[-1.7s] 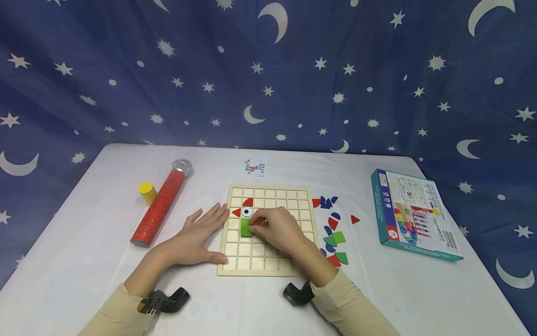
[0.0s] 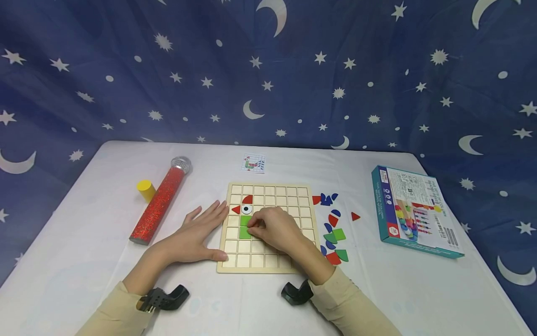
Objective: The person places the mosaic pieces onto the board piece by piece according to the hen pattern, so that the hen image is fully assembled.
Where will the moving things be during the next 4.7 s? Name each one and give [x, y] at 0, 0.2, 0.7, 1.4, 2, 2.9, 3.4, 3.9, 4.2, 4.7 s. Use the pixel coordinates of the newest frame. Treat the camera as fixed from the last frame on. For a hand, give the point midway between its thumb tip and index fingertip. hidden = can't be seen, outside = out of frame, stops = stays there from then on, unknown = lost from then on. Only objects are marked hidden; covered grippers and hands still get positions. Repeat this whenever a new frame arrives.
dark green quarter-circle tile: [331, 239] [331, 239] [331, 239] [331, 239] [332, 238] [305, 230] [261, 240] [247, 242] stops
right hand: [247, 229] [246, 230] [258, 218] [330, 235] [329, 240] [305, 233] [261, 242] [246, 244] stops

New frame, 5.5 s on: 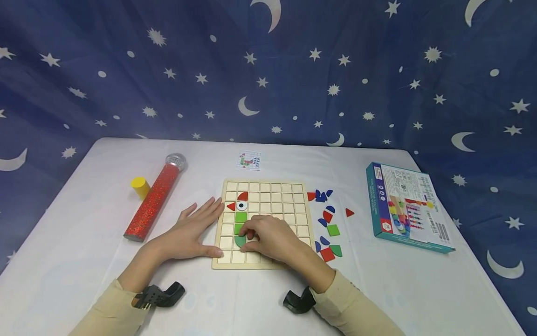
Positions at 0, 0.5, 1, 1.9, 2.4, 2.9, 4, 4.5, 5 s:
light green square tile: [333, 230] [333, 230] [333, 230] [333, 230] [333, 230] [333, 230] [318, 216] [318, 216] [313, 214]
blue semicircle tile: [322, 222] [322, 222] [322, 222] [322, 222] [322, 222] [322, 222] [314, 206] [314, 207] hidden
right hand: [239, 243] [239, 243] [240, 242] [239, 243] [271, 221] [324, 213] [317, 218] [318, 218] [314, 215]

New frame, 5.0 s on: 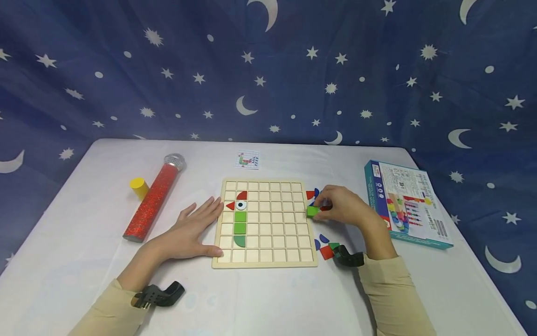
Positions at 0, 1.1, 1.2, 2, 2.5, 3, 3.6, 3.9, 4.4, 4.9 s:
light green square tile: [312, 212] [262, 239] [260, 239] [253, 241] stops
right hand: [313, 214] [263, 240] [261, 241] [254, 244] [250, 243] [243, 247] [265, 230] [299, 221] [330, 248] [334, 244]

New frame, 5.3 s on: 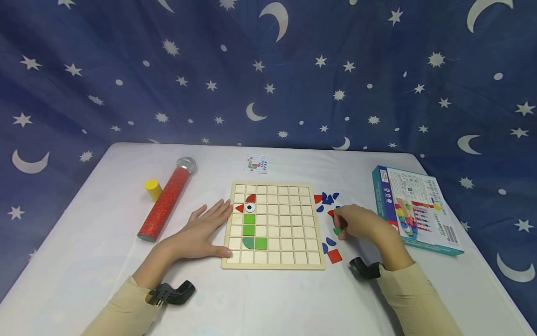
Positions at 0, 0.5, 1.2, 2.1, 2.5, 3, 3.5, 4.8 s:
dark green quarter-circle tile: [338, 231] [336, 228] [327, 219] [287, 226] [280, 233] [276, 239] stops
right hand: [337, 234] [334, 231] [322, 223] [286, 226] [279, 233] [276, 239] stops

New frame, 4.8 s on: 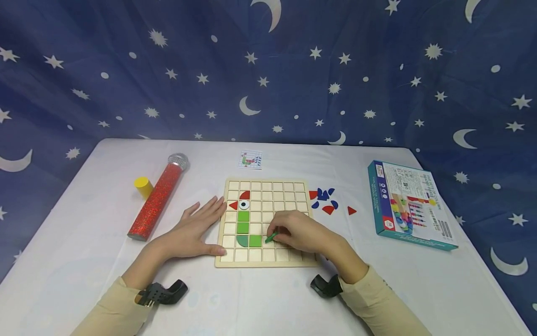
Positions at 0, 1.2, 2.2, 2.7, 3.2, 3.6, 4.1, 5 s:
red triangle tile: hidden hidden [351, 208] [351, 208] [351, 208] [350, 206] [347, 205] [321, 198]
red square tile: hidden hidden [331, 252] [324, 235] [324, 230] stops
blue semicircle tile: hidden hidden [326, 237] [322, 224] stops
blue semicircle tile: hidden hidden [321, 244] [318, 226] [317, 220] stops
right hand: [269, 240] [263, 241] [311, 223] [315, 207] [342, 208] [345, 208] [342, 210] [319, 199]

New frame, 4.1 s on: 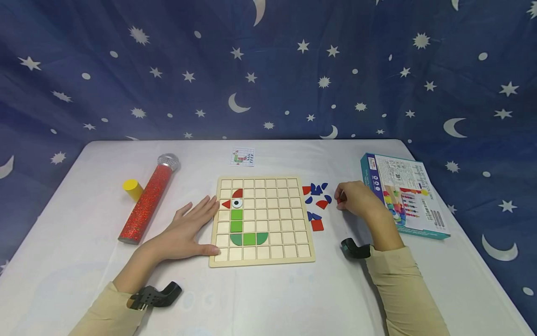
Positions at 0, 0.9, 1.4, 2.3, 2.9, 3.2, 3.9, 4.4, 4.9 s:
red triangle tile: [340, 200] [313, 194] [261, 224] [248, 253] stops
right hand: [335, 204] [311, 195] [264, 223] [250, 252] [248, 253] [249, 253] [247, 254] [249, 251] [298, 202]

